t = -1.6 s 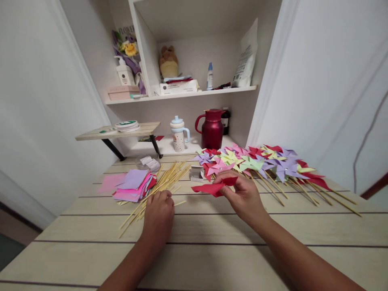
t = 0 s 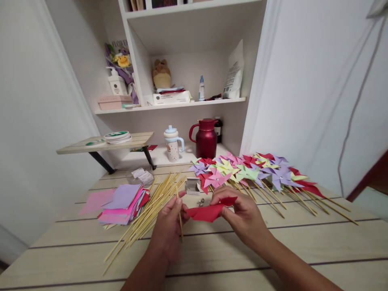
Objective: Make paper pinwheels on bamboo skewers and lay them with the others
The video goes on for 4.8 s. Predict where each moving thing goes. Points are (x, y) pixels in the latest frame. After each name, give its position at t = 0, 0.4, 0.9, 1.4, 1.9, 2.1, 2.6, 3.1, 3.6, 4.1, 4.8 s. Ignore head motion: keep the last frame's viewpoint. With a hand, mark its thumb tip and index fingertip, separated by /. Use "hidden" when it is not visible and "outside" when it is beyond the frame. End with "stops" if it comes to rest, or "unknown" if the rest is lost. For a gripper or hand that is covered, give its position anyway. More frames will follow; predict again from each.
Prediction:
red paper pinwheel: (210, 211) (211, 208) (211, 216) (218, 201) (214, 206) (212, 215) (216, 219) (218, 222) (219, 225) stops
bamboo skewer: (180, 213) (181, 215) (193, 205) (166, 198) (184, 196) (185, 192) (198, 204) (202, 208) (206, 210) stops
left hand: (184, 197)/(185, 192) (184, 197)/(187, 191) (198, 205)/(199, 203) (168, 190)/(170, 192) (187, 199)/(190, 196) (188, 199)/(188, 192) (201, 206)/(198, 212) (202, 213)/(208, 216) (205, 216)/(212, 220) (200, 216)/(208, 215) (199, 217)/(205, 214)
right hand: (215, 203)/(213, 208) (216, 203)/(214, 206) (215, 204)/(214, 210) (221, 198)/(220, 199) (218, 199)/(217, 203) (219, 203)/(216, 208) (225, 202)/(219, 208) (224, 204)/(220, 209) (223, 208)/(218, 211) (224, 207)/(219, 210) (222, 209)/(218, 211)

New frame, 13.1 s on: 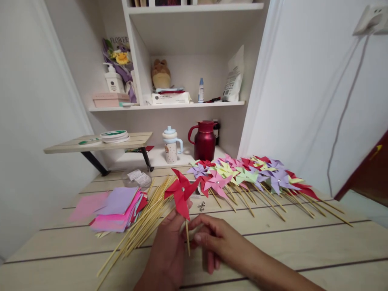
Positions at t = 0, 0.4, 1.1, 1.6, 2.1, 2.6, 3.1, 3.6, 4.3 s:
red paper pinwheel: (183, 191) (191, 192) (193, 187) (190, 191) (189, 191) (191, 191) (190, 190) (199, 176) (221, 159)
bamboo skewer: (187, 230) (195, 229) (200, 224) (198, 229) (197, 228) (196, 224) (196, 223) (205, 205) (228, 182)
left hand: (194, 206)/(196, 205) (203, 209)/(201, 218) (200, 207)/(194, 218) (200, 209)/(193, 218) (198, 207)/(194, 224) (191, 204)/(189, 224) (188, 203)/(188, 208) (176, 198)/(181, 201) (191, 205)/(190, 209)
right hand: (193, 238)/(190, 236) (188, 243)/(194, 248) (195, 233)/(200, 237) (193, 243)/(198, 243) (195, 245)/(198, 244) (193, 242)/(199, 243) (193, 240)/(199, 243) (202, 220)/(199, 220) (224, 192)/(228, 191)

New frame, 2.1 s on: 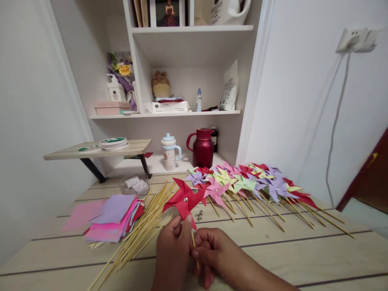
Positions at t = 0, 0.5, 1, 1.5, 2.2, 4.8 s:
red paper pinwheel: (186, 200) (187, 199) (187, 198) (196, 184) (218, 167) (237, 181)
bamboo skewer: (193, 238) (192, 234) (193, 233) (201, 214) (224, 190) (248, 204)
left hand: (194, 216)/(189, 234) (187, 213)/(185, 234) (184, 211)/(184, 217) (172, 207)/(177, 209) (187, 214)/(187, 218) (193, 219)/(196, 228)
right hand: (191, 257)/(194, 256) (188, 254)/(195, 255) (189, 251)/(195, 255) (198, 229)/(196, 230) (220, 201)/(225, 199) (249, 209)/(248, 207)

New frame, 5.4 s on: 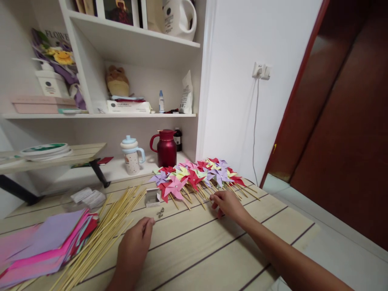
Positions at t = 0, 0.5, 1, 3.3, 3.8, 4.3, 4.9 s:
purple paper square: (48, 233) (48, 233) (48, 233) (54, 235) (51, 237) (27, 215) (171, 207)
left hand: (151, 221)/(155, 227) (141, 219)/(146, 224) (139, 221)/(145, 226) (56, 249)/(50, 240) (53, 233)/(46, 240) (33, 215)/(42, 213) (170, 235)/(177, 224)
right hand: (210, 197)/(212, 206) (190, 216)/(191, 225) (153, 257)/(161, 267) (159, 259)/(162, 263) (158, 260)/(162, 263) (153, 242)/(158, 248) (189, 179)/(176, 191)

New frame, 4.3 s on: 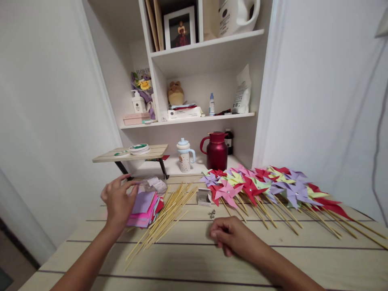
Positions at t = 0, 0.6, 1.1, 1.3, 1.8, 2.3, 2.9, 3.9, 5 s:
purple paper square: (135, 185) (230, 207) (233, 200) (235, 201) (230, 216) (230, 228) (221, 208) (198, 198) (206, 204)
left hand: (137, 185)/(139, 186) (227, 235)/(235, 228) (208, 216)/(212, 203) (196, 205)/(194, 192) (202, 202)/(219, 212) (224, 220)/(226, 222) (211, 205)/(222, 207) (198, 198)/(198, 192) (205, 208)/(204, 198)
right hand: (209, 235)/(213, 242) (249, 185)/(232, 194) (241, 192)/(241, 193) (243, 191)/(242, 192) (233, 202)/(234, 203) (228, 211)/(225, 206) (229, 204)/(230, 189) (229, 211)/(227, 188) (219, 216)/(218, 218)

